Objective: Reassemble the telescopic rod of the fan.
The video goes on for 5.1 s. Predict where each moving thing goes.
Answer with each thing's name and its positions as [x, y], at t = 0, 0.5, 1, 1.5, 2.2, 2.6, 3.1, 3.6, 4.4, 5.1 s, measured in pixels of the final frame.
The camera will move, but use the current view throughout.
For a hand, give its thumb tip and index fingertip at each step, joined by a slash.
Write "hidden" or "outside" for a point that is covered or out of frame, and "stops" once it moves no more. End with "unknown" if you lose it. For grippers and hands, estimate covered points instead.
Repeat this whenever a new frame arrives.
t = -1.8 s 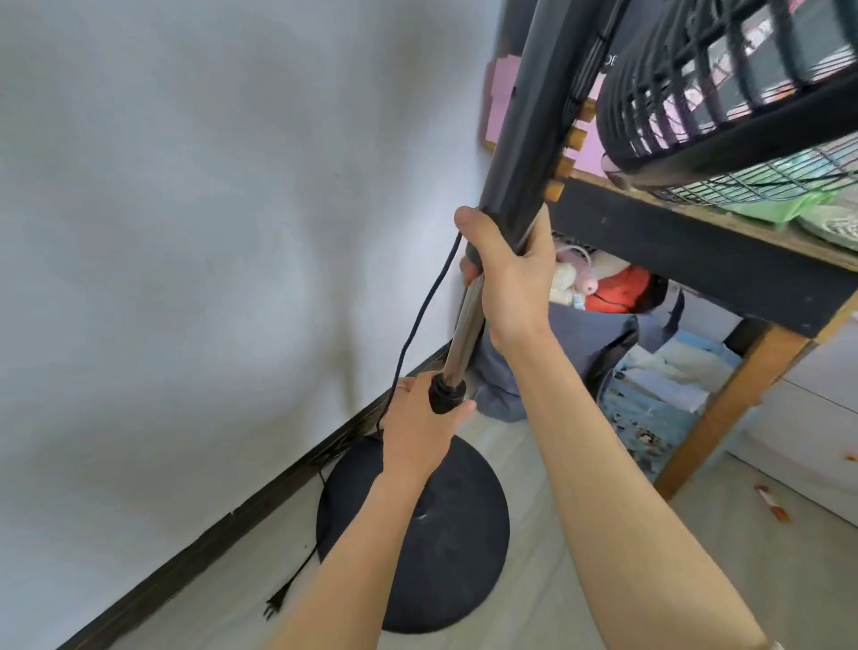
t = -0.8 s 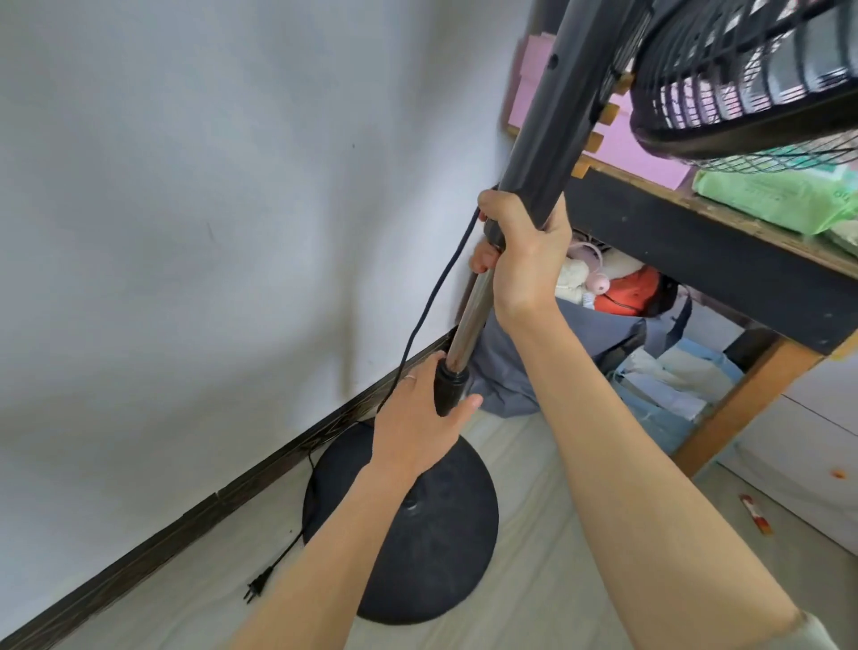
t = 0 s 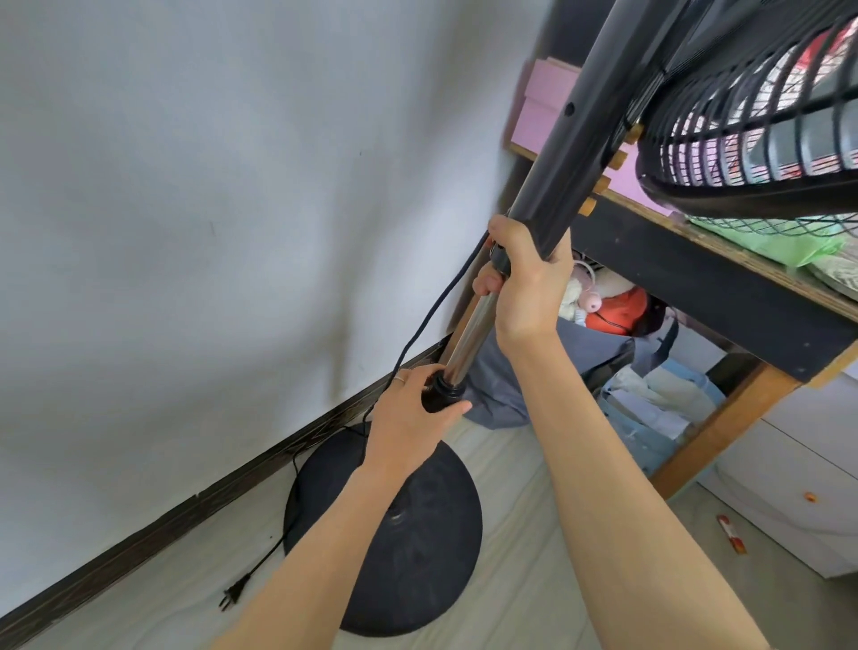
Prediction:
black pedestal fan: [539, 221] [532, 253] [530, 255] [534, 248] [534, 250] [527, 248] [527, 246] [525, 246] [520, 246] [516, 248]
left hand: [469, 402]/[450, 368] [466, 407]/[444, 371] [474, 400]/[445, 371] [483, 402]/[452, 372] [470, 395]/[458, 382] [468, 380]/[451, 377] [465, 387]/[455, 383] [463, 387]/[454, 380] [469, 390]/[456, 383] [454, 404]/[452, 383]
right hand: [492, 219]/[515, 218] [455, 284]/[469, 305] [459, 283]/[474, 305] [458, 291]/[468, 308] [457, 295]/[488, 310] [452, 294]/[477, 313] [451, 293]/[476, 312] [449, 296]/[480, 310] stops

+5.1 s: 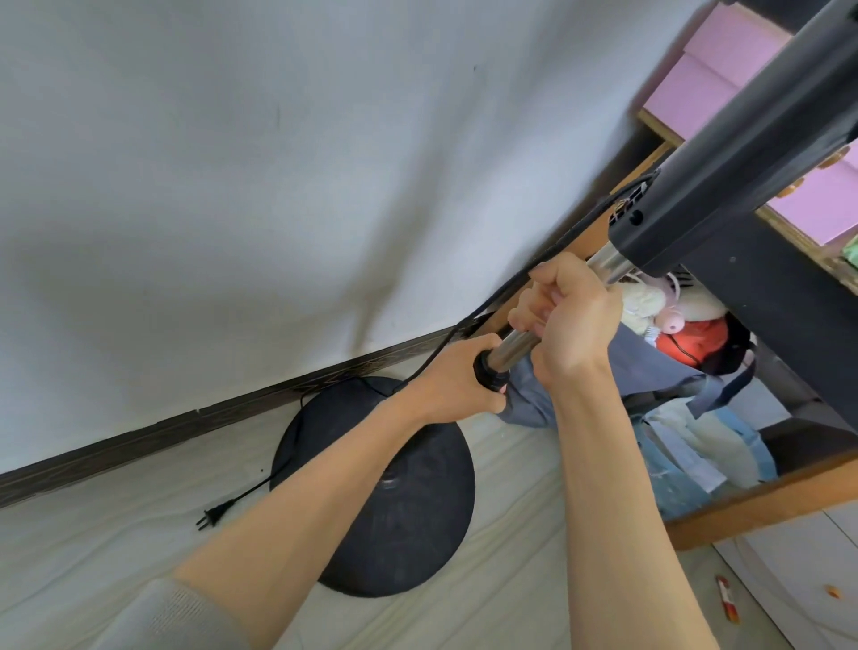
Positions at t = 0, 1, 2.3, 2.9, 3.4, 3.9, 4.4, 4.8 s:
black pedestal fan: [646, 236] [635, 226] [581, 214] [572, 212] [587, 212] [580, 203] [589, 210] [584, 208]
left hand: [499, 399]/[507, 377] [494, 391]/[501, 372] [585, 282]/[590, 313] [582, 288]/[565, 289] [576, 279]/[570, 292] [565, 266]/[557, 284] stops
right hand: [534, 275]/[576, 298] [524, 276]/[565, 295] [445, 372]/[474, 350] [446, 358]/[467, 357] [438, 382]/[459, 381] [435, 392]/[448, 377] [444, 386]/[457, 381] [447, 381]/[458, 369]

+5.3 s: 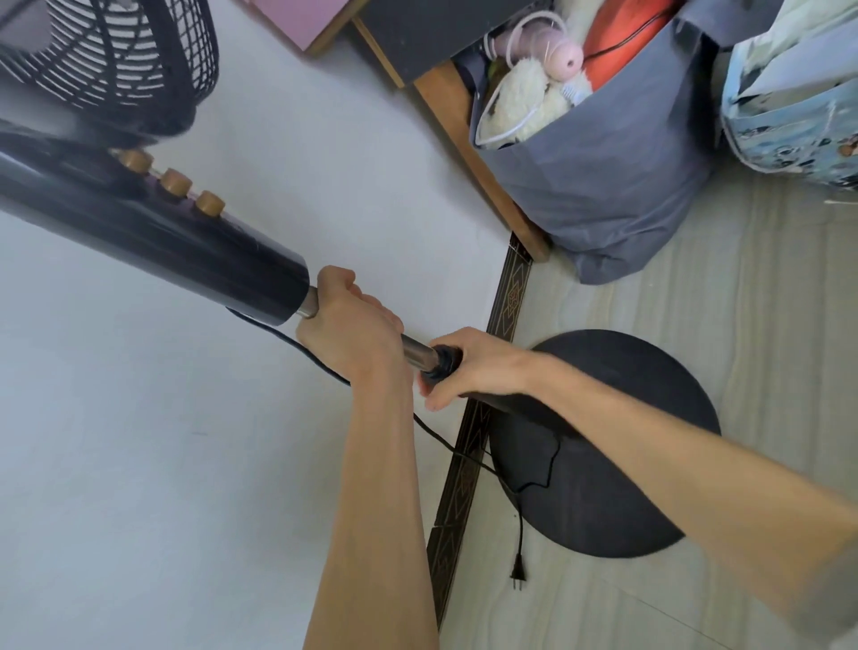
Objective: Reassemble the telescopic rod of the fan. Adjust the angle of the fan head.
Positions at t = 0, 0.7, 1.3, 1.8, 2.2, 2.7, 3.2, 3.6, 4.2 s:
black pedestal fan: [273, 285] [287, 274] [286, 286] [296, 268] [50, 249] [71, 199] outside hidden hidden
left hand: [357, 279]/[354, 309] [365, 270]/[357, 304] [358, 282]/[359, 307] [409, 283]/[394, 296] [233, 347]/[263, 347] outside unknown
right hand: [426, 406]/[428, 390] [428, 393]/[436, 385] [422, 379]/[436, 371] [501, 351]/[500, 304] [160, 294]/[210, 190] [182, 307]/[205, 208] unknown

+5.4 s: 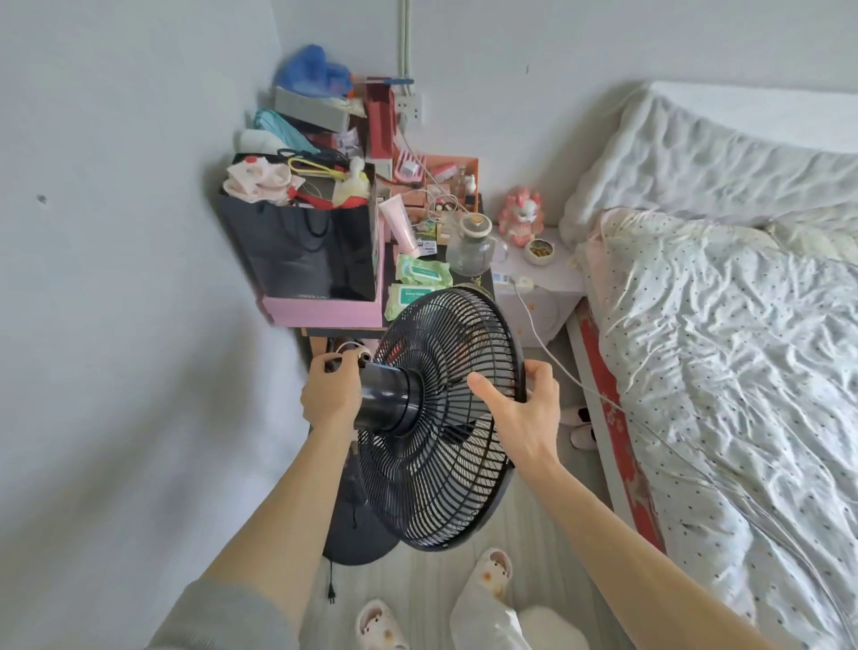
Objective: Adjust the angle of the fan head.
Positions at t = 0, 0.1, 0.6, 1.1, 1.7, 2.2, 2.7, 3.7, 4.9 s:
black pedestal fan: [409, 405] [404, 404] [394, 392] [380, 394] [376, 403] [334, 424] [381, 390] [371, 396] [385, 391]
black power cord with plug: [331, 574] [331, 574] [331, 574] [331, 574] [331, 574] [331, 574] [298, 504] [330, 578] [326, 597]
left hand: [347, 352]/[342, 357] [335, 354]/[332, 358] [312, 371]/[318, 371] [307, 361]/[310, 363] [311, 363]/[315, 373] [291, 409]/[306, 406] [309, 475]/[315, 435] [331, 507]/[325, 482] [303, 473]/[282, 495]
right hand: [471, 376]/[509, 364] [460, 375]/[496, 362] [406, 361]/[445, 344] [406, 358]/[456, 332] [413, 363]/[464, 338] [354, 386]/[348, 356] [331, 436]/[303, 360] [313, 434]/[305, 369] [332, 431]/[312, 373]

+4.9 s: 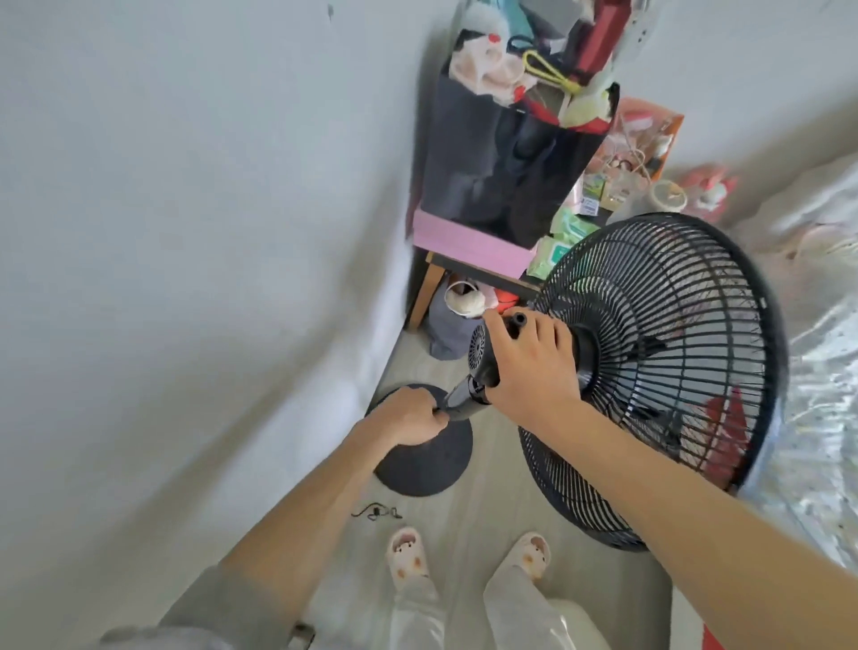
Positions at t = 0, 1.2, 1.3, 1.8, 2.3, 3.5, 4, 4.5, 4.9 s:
black pedestal fan: [583, 365] [676, 417] [672, 415] [579, 368] [562, 378] [547, 367] [544, 360] [551, 372] [552, 372]
black power cord with plug: [375, 511] [621, 429] [638, 419] [570, 386] [493, 388] [452, 423] [406, 468] [491, 431] [453, 429]
left hand: [440, 412]/[421, 427] [557, 373]/[539, 372] [578, 366]/[553, 367] [531, 316]/[520, 322] [509, 318]/[489, 332] [444, 386]/[461, 385] [451, 398]/[444, 416] [464, 432]/[448, 460] [512, 385]/[498, 389]
right hand: [498, 385]/[497, 315] [737, 300]/[760, 241] [739, 331]/[778, 266] [537, 391]/[539, 415] [541, 348]/[530, 388] [514, 333]/[510, 380] [509, 338]/[510, 367] [519, 347]/[518, 375] [519, 347]/[512, 375]

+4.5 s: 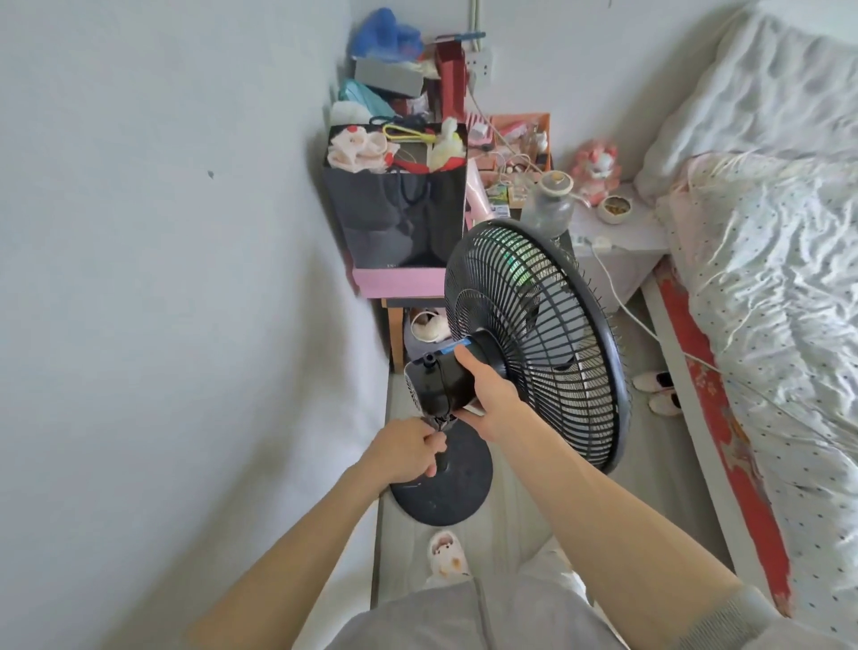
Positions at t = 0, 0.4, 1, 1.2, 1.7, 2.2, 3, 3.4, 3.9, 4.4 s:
black power cord with plug: [440, 423] [363, 423] [399, 407] [381, 423] [434, 435] [444, 388] [448, 403] [441, 360] [443, 382] [443, 387]
left hand: [436, 436]/[432, 464] [447, 383]/[436, 390] [432, 335]/[429, 349] [416, 355]/[416, 367] [418, 391]/[426, 391] [431, 409]/[447, 419] [458, 366]/[441, 381] [436, 327]/[430, 333] [412, 382]/[423, 372] [424, 405]/[427, 411]

